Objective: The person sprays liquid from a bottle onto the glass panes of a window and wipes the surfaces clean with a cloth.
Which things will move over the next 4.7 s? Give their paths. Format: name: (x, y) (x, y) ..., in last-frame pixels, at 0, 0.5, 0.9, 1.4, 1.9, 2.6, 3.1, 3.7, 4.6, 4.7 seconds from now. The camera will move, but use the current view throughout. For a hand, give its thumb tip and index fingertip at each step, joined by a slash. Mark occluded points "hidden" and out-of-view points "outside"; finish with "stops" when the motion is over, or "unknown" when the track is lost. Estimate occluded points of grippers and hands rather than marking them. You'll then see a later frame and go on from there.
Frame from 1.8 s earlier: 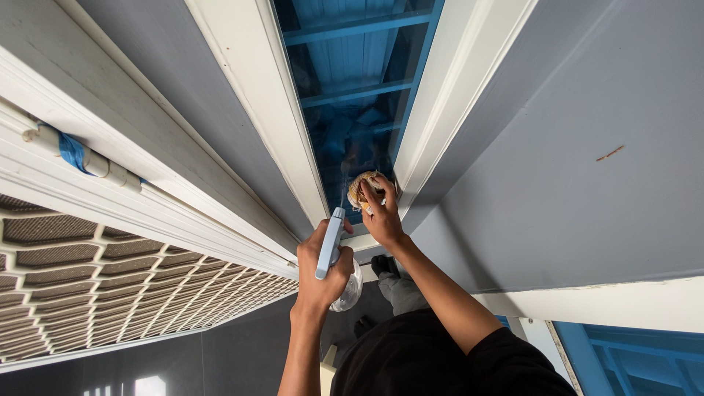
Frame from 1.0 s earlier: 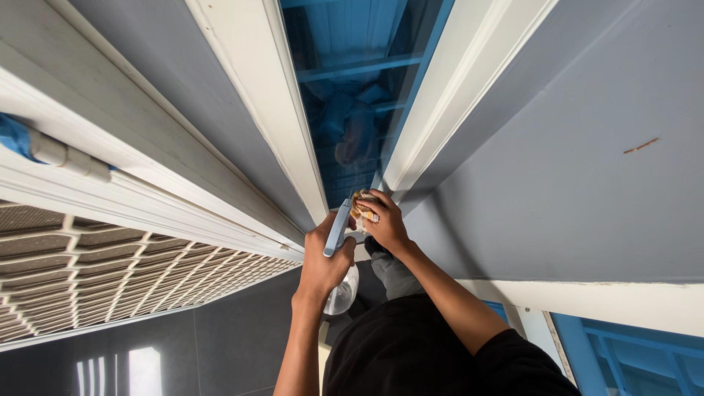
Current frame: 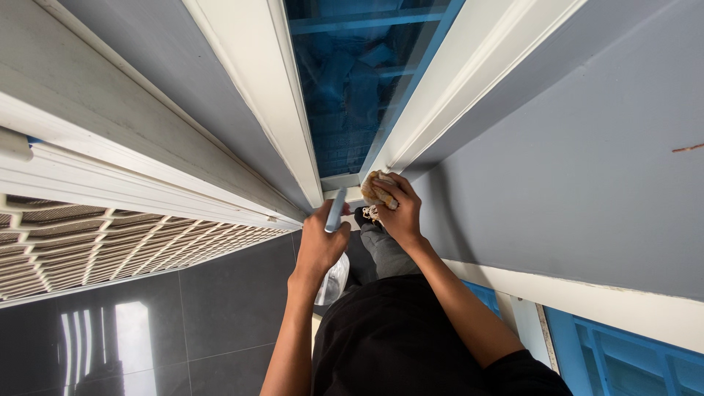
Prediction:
clear spray bottle with pale blue trigger head: (333, 244) (328, 247) (339, 246) (330, 245) (342, 250) (342, 253) (332, 248) (317, 232) (315, 227) (315, 226)
white and yellow checked cloth: (378, 191) (400, 185) (399, 187) (400, 188) (397, 191) (395, 192) (396, 188) (374, 135) (351, 135) (353, 133)
left hand: (343, 223)/(345, 210) (335, 225)/(337, 213) (345, 222)/(348, 215) (333, 221)/(333, 214) (346, 224)/(347, 219) (348, 227)/(349, 222) (336, 227)/(336, 218) (319, 214)/(320, 195) (318, 212)/(320, 187) (319, 213)/(321, 188)
right hand: (380, 197)/(378, 180) (397, 186)/(401, 174) (395, 188)/(398, 175) (395, 189)/(399, 178) (396, 193)/(395, 180) (395, 194)/(393, 181) (394, 193)/(392, 179) (383, 141)/(381, 123) (349, 154)/(326, 128) (350, 151)/(328, 126)

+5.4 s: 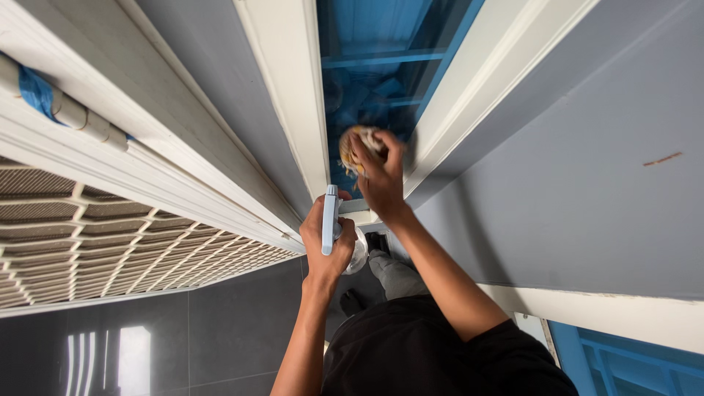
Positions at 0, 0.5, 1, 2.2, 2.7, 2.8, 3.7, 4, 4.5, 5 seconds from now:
clear spray bottle with pale blue trigger head: (339, 233) (343, 233) (345, 236) (340, 232) (335, 233) (333, 235) (332, 227) (332, 224) (338, 222) (334, 216)
white and yellow checked cloth: (362, 150) (385, 141) (432, 24) (371, 139) (380, 61) (391, 27) outside outside (364, 78) outside
left hand: (342, 222)/(346, 197) (348, 221)/(351, 196) (350, 222)/(353, 197) (348, 217)/(350, 193) (342, 219)/(345, 193) (339, 222)/(342, 195) (338, 211)/(346, 178) (342, 208)/(350, 176) (347, 203)/(357, 173) (346, 201)/(353, 168)
right hand: (362, 162)/(353, 135) (365, 160)/(398, 133) (375, 72)/(454, 4) (355, 153)/(344, 138) (354, 83)/(345, 46) (362, 52)/(351, 4) (344, 11)/outside outside (349, 94)/(327, 66) (371, 46)/outside

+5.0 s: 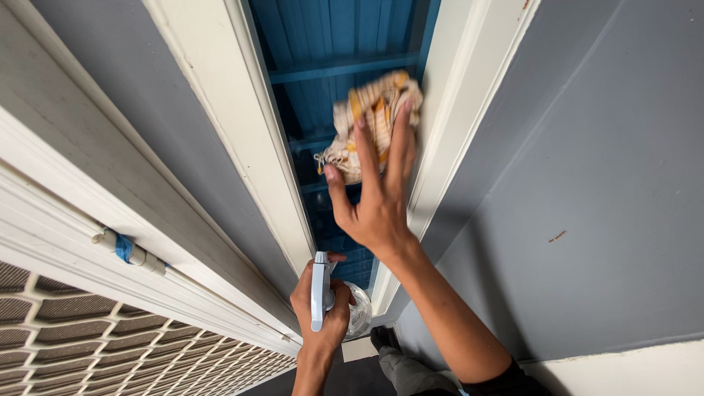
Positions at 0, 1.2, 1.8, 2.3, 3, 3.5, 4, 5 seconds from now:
clear spray bottle with pale blue trigger head: (331, 298) (330, 299) (323, 309) (329, 305) (343, 282) (334, 274) (326, 273) (342, 290)
white and yellow checked cloth: (372, 125) (361, 178) (335, 168) (343, 187) (361, 178) (368, 193) (369, 193) (350, 228)
left hand: (339, 283)/(340, 255) (338, 282)/(338, 256) (331, 292)/(329, 264) (334, 290)/(330, 263) (344, 269)/(336, 242) (333, 261)/(331, 233) (330, 261)/(327, 232) (343, 280)/(341, 250)
right hand: (333, 173)/(361, 126) (327, 221)/(366, 161) (312, 213)/(319, 182) (327, 219)/(327, 200) (342, 209)/(348, 186) (354, 204)/(357, 203) (360, 206)/(359, 202) (351, 241)/(346, 235)

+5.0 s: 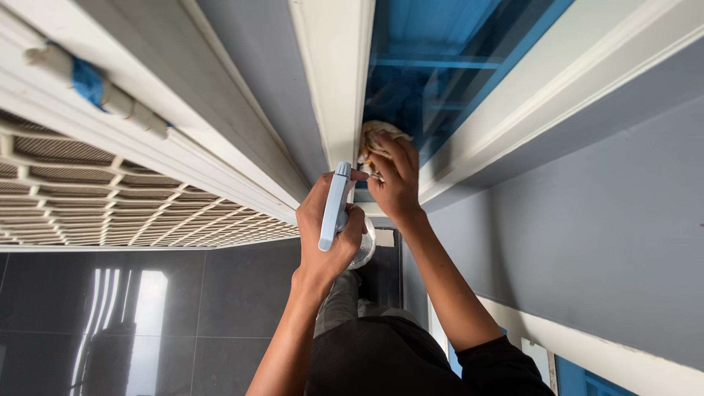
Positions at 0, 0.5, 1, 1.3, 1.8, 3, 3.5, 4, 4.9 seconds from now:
clear spray bottle with pale blue trigger head: (343, 220) (345, 223) (349, 223) (348, 225) (350, 231) (345, 238) (351, 232) (352, 227) (347, 226)
white and yellow checked cloth: (382, 146) (393, 156) (388, 151) (385, 145) (398, 177) (395, 183) (407, 159) (397, 173) (373, 157)
left hand: (349, 209)/(360, 175) (353, 213)/(363, 179) (354, 215)/(367, 179) (354, 217)/(367, 182) (356, 223)/(369, 192) (352, 230)/(364, 200) (358, 224)/(372, 194) (361, 220)/(372, 190) (354, 216)/(366, 186)
right hand: (375, 162)/(373, 153) (381, 166)/(393, 156) (372, 165)/(387, 151) (362, 165)/(380, 140) (385, 183)/(412, 168) (394, 178)/(415, 171) (397, 167)/(422, 151) (388, 176)/(400, 167) (364, 169)/(362, 151)

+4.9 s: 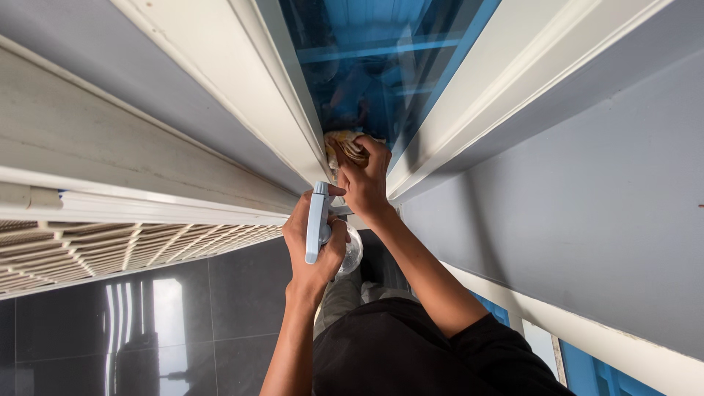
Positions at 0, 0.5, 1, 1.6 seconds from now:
clear spray bottle with pale blue trigger head: (327, 233) (323, 237) (316, 236) (259, 238)
white and yellow checked cloth: (347, 150) (370, 162) (358, 144) (305, 164)
left hand: (332, 221)/(338, 188) (331, 225)/(335, 191) (325, 226)/(333, 194) (271, 232)/(284, 202)
right hand: (340, 163)/(333, 146) (369, 169)/(368, 152) (360, 157)/(361, 139) (281, 184)/(292, 167)

